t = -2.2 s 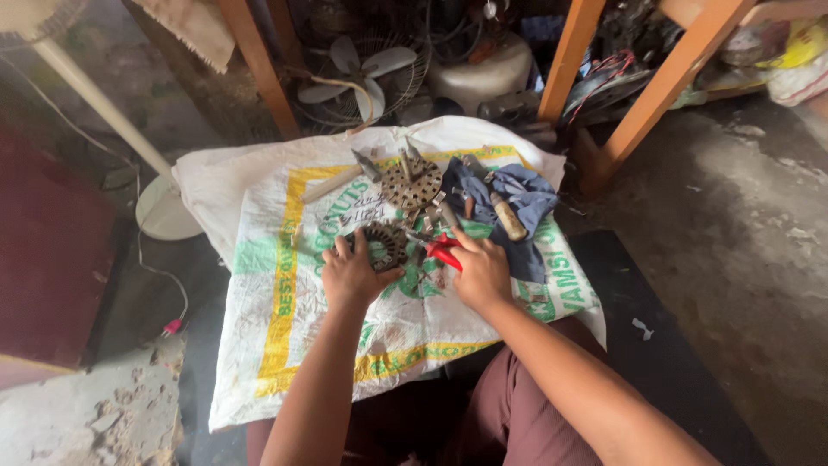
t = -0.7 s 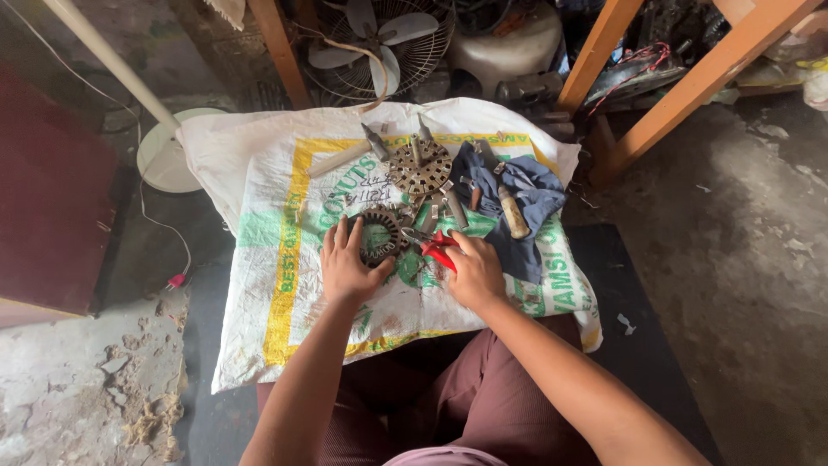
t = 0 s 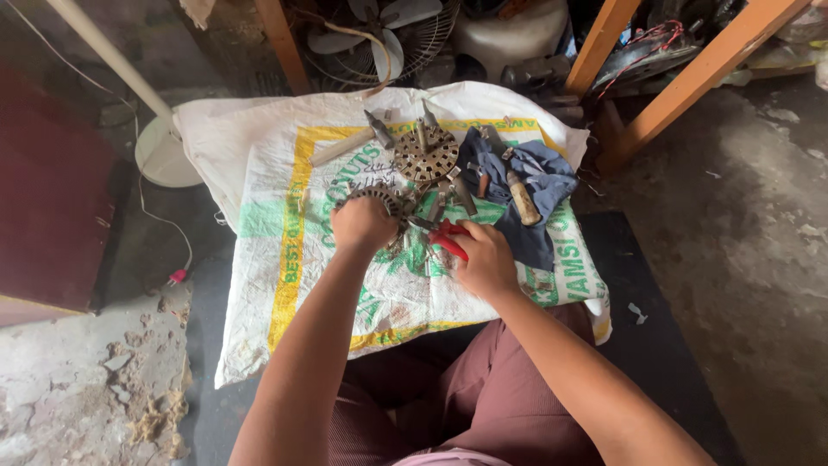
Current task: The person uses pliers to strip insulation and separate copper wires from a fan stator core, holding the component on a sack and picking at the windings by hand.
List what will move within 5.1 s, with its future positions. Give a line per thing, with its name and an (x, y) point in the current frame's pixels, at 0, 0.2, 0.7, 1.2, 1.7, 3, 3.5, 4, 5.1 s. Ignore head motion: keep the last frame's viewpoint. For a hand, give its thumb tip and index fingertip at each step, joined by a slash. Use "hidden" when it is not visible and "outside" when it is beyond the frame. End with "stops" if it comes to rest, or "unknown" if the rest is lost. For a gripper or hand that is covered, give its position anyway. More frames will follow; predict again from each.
left hand: (392, 221)/(383, 228) (390, 220)/(378, 219) (392, 219)/(380, 213) (388, 220)/(388, 210) (389, 222)/(386, 214) (399, 207)/(387, 215) (402, 246)/(354, 188) (353, 368)/(337, 334) (347, 299)/(326, 262)

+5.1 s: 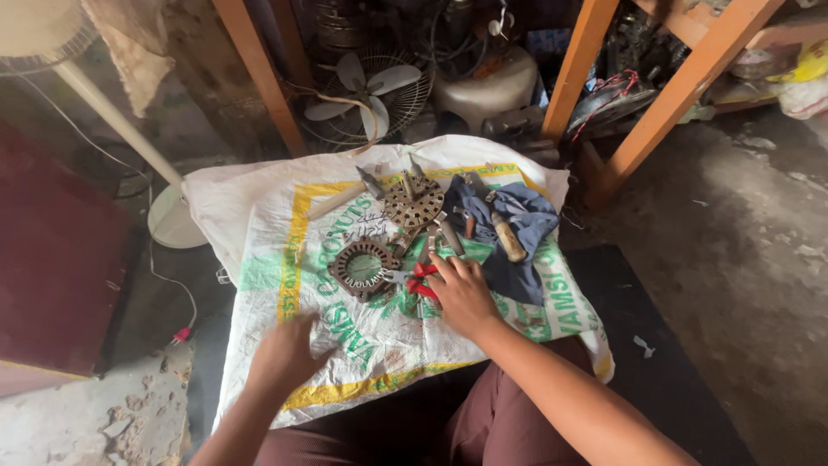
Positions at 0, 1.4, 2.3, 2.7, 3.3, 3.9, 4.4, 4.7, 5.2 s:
red-handled pliers: (413, 280) (420, 250) (406, 263) (407, 264) (411, 263) (413, 258) (445, 235) (451, 231) (451, 230)
left hand: (337, 349)/(315, 313) (386, 286)/(333, 249) (387, 288)/(335, 249) (386, 287)/(335, 247) (388, 284)/(337, 245) (392, 277)/(338, 248) (395, 277)/(340, 248) (397, 289)/(342, 258) (389, 303)/(339, 248)
right hand: (447, 297)/(433, 278) (437, 266)/(434, 259) (449, 282)/(439, 269) (439, 271)/(438, 271) (429, 268)/(429, 264) (443, 269)/(430, 262) (454, 265)/(450, 238) (455, 257)/(455, 235) (455, 259)/(458, 236)

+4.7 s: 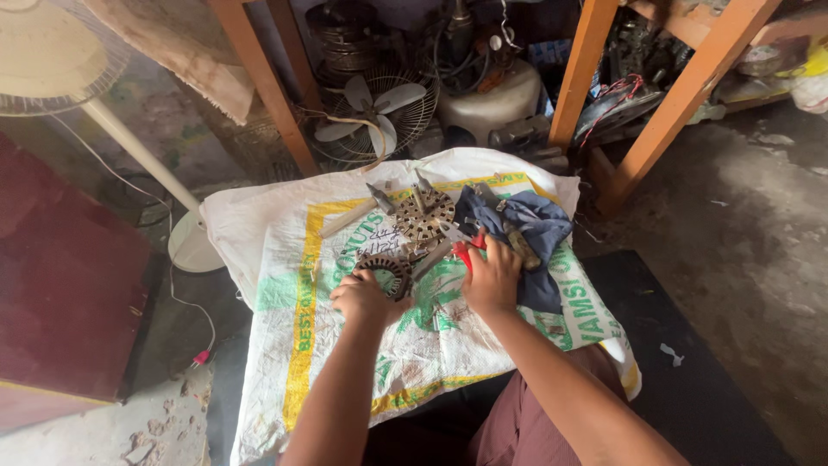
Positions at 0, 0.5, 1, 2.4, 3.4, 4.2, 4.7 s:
red-handled pliers: (466, 243) (465, 242) (452, 253) (440, 268) (427, 273) stops
left hand: (414, 303)/(358, 275) (406, 318)/(355, 265) (408, 321)/(352, 256) (415, 300)/(361, 255) stops
right hand: (470, 269)/(470, 246) (470, 271)/(472, 247) (467, 275)/(459, 254) (462, 285)/(448, 273) (446, 275)/(445, 274) (452, 271)/(454, 265) (457, 286)/(457, 272)

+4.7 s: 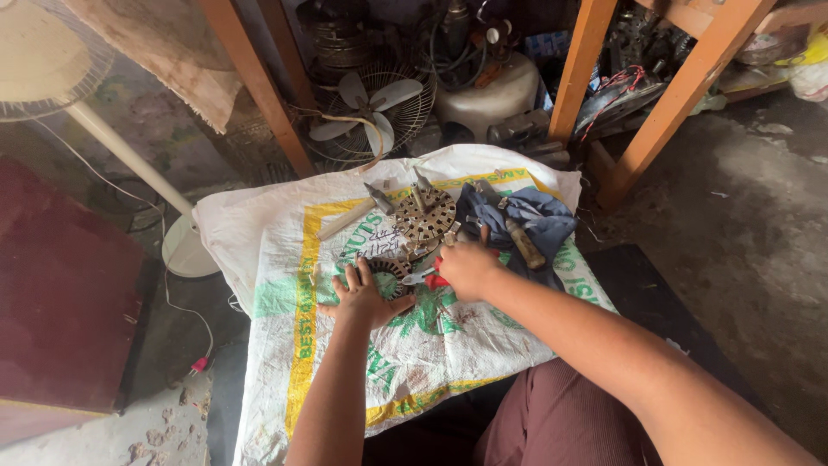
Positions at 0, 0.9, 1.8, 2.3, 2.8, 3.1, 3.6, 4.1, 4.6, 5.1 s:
red-handled pliers: (431, 276) (462, 253) (458, 249) (447, 253) (437, 271) (433, 270) (430, 273) stops
right hand: (459, 288)/(459, 273) (471, 274)/(469, 264) (463, 273)/(465, 253) (457, 277)/(460, 250) (452, 281)/(447, 271) (454, 282)/(444, 273) (450, 284)/(445, 278) (446, 272)/(447, 269) (444, 264)/(443, 253) (460, 284)/(458, 275)

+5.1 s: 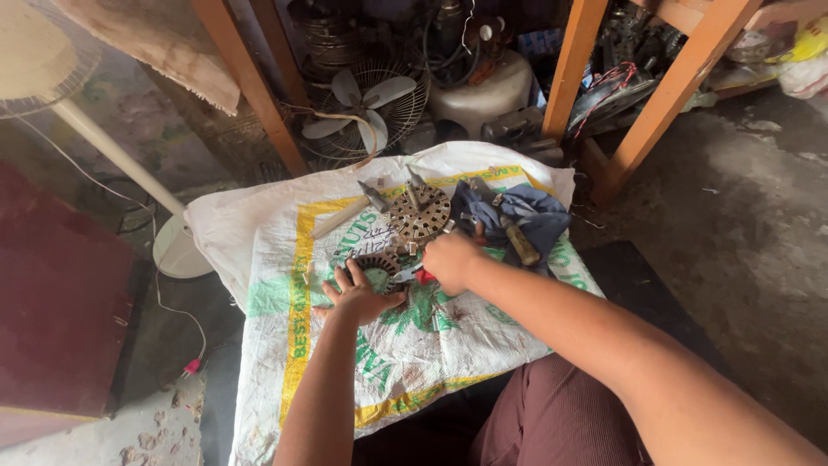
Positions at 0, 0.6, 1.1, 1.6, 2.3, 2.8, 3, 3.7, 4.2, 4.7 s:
red-handled pliers: (419, 273) (425, 268) (455, 203) (450, 236) (430, 251) (425, 268) stops
right hand: (454, 281)/(452, 273) (456, 279)/(442, 269) (442, 222)/(455, 191) (438, 249)/(447, 231) (442, 273)/(434, 271) (458, 270)/(452, 268) (459, 271)/(452, 267) (454, 267)/(458, 265) (459, 265)/(460, 262) (456, 278)/(463, 278)

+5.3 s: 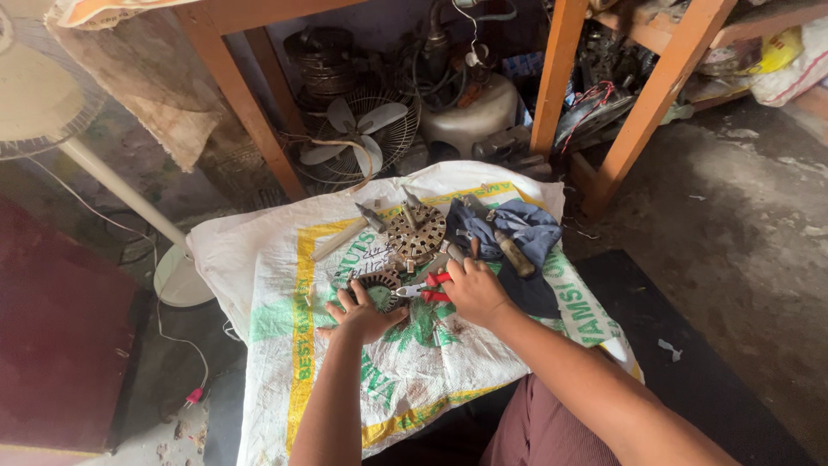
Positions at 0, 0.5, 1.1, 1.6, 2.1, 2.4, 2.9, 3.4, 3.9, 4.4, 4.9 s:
red-handled pliers: (424, 289) (455, 260) (462, 249) (459, 250) (458, 255) (451, 256) (419, 293) (425, 287) (409, 293) (424, 293) (419, 296)
left hand: (409, 311)/(355, 281) (413, 314)/(353, 284) (349, 308)/(308, 297) (347, 294)/(338, 310) (372, 314)/(330, 282) (383, 323)/(351, 280) (381, 329)/(359, 271) stops
right hand: (455, 291)/(459, 290) (469, 288)/(469, 279) (467, 285)/(475, 261) (467, 284)/(471, 260) (467, 283)/(469, 264) (464, 284)/(465, 264) (450, 307)/(446, 296) (462, 302)/(460, 299) (433, 307)/(427, 277) (465, 319)/(450, 290) (454, 310)/(452, 299)

